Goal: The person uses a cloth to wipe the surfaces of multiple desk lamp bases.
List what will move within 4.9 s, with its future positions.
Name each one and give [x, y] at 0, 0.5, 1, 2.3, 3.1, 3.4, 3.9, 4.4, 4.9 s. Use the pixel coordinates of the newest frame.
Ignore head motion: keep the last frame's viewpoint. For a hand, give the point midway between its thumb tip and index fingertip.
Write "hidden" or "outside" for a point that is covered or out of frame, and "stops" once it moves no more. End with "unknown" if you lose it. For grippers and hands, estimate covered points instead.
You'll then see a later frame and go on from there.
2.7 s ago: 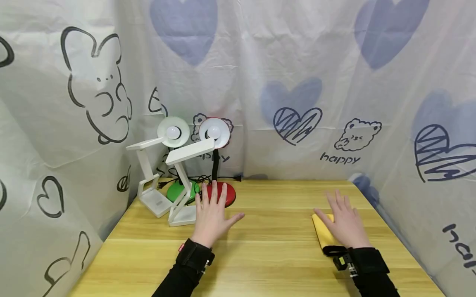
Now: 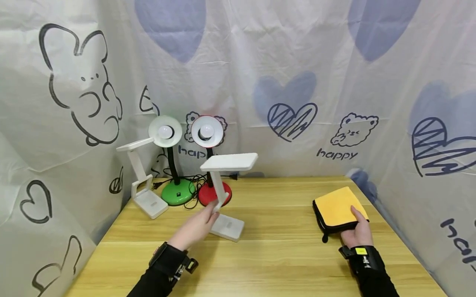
white folding desk lamp: [219, 186] [253, 184] [275, 183] stops
yellow cloth with black trim: hidden [337, 209] [336, 209] [291, 217] [274, 228] [271, 222] [274, 210] [271, 226] [272, 226]
left hand: [217, 205] [247, 199] [270, 195] stops

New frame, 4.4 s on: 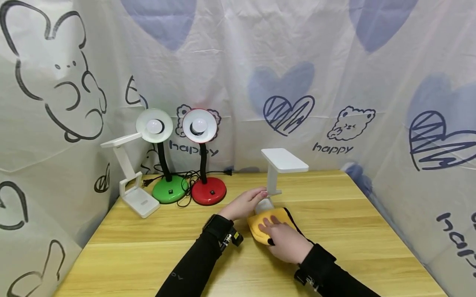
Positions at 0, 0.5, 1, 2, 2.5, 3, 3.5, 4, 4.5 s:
yellow cloth with black trim: [268, 224] [268, 224] [269, 206] [270, 226] [264, 215] [268, 205] [268, 223] [264, 216] [269, 205]
right hand: [259, 236] [260, 236] [255, 214] [262, 242] [258, 223] [255, 215] [262, 233] [259, 226] [256, 214]

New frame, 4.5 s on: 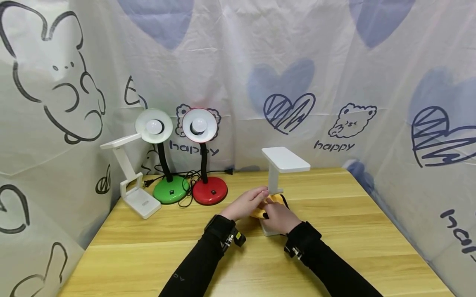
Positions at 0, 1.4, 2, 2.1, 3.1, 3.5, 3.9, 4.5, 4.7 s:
yellow cloth with black trim: [271, 204] [271, 205] [268, 218] [269, 223] [270, 207] [268, 206] [270, 223] [303, 195] [284, 189]
right hand: [257, 214] [254, 212] [259, 228] [262, 235] [257, 214] [257, 216] [266, 235] [302, 188] [288, 185]

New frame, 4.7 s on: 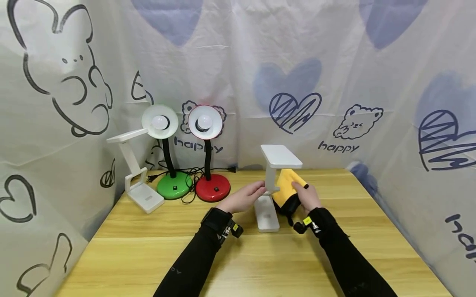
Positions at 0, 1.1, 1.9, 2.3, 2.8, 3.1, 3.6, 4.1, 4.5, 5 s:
yellow cloth with black trim: [287, 188] [284, 215] [280, 192] [281, 203] [290, 221] [285, 205] [275, 189] [258, 182] [276, 188] [253, 181]
right hand: [291, 185] [285, 219] [279, 191] [278, 199] [287, 217] [284, 200] [269, 181] [260, 187] [269, 178] [262, 183]

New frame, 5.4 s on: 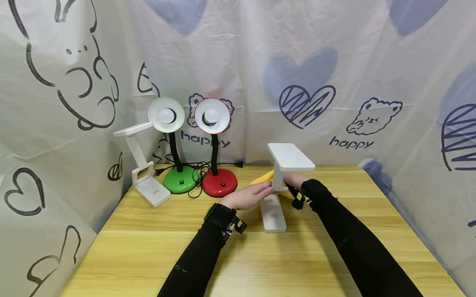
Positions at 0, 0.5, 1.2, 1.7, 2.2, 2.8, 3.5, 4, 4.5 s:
yellow cloth with black trim: [269, 179] [297, 205] [271, 226] [284, 226] [278, 226] [286, 227] [280, 229] [287, 227] [270, 211]
right hand: [272, 180] [292, 199] [266, 244] [285, 240] [278, 241] [283, 243] [276, 245] [283, 243] [261, 217]

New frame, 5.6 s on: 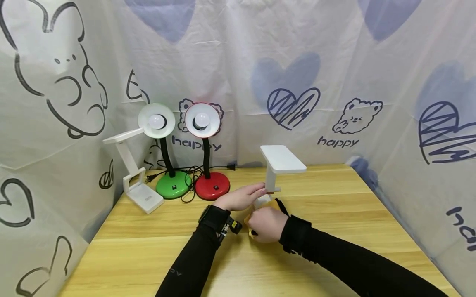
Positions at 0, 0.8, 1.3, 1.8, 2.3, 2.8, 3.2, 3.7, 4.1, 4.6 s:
yellow cloth with black trim: [257, 218] [262, 208] [264, 203] [264, 223] [268, 211] [272, 201] [271, 201] [261, 223] [263, 233] [289, 223]
right hand: [255, 232] [246, 210] [249, 218] [256, 242] [247, 210] [244, 203] [244, 206] [255, 233] [263, 247] [284, 208]

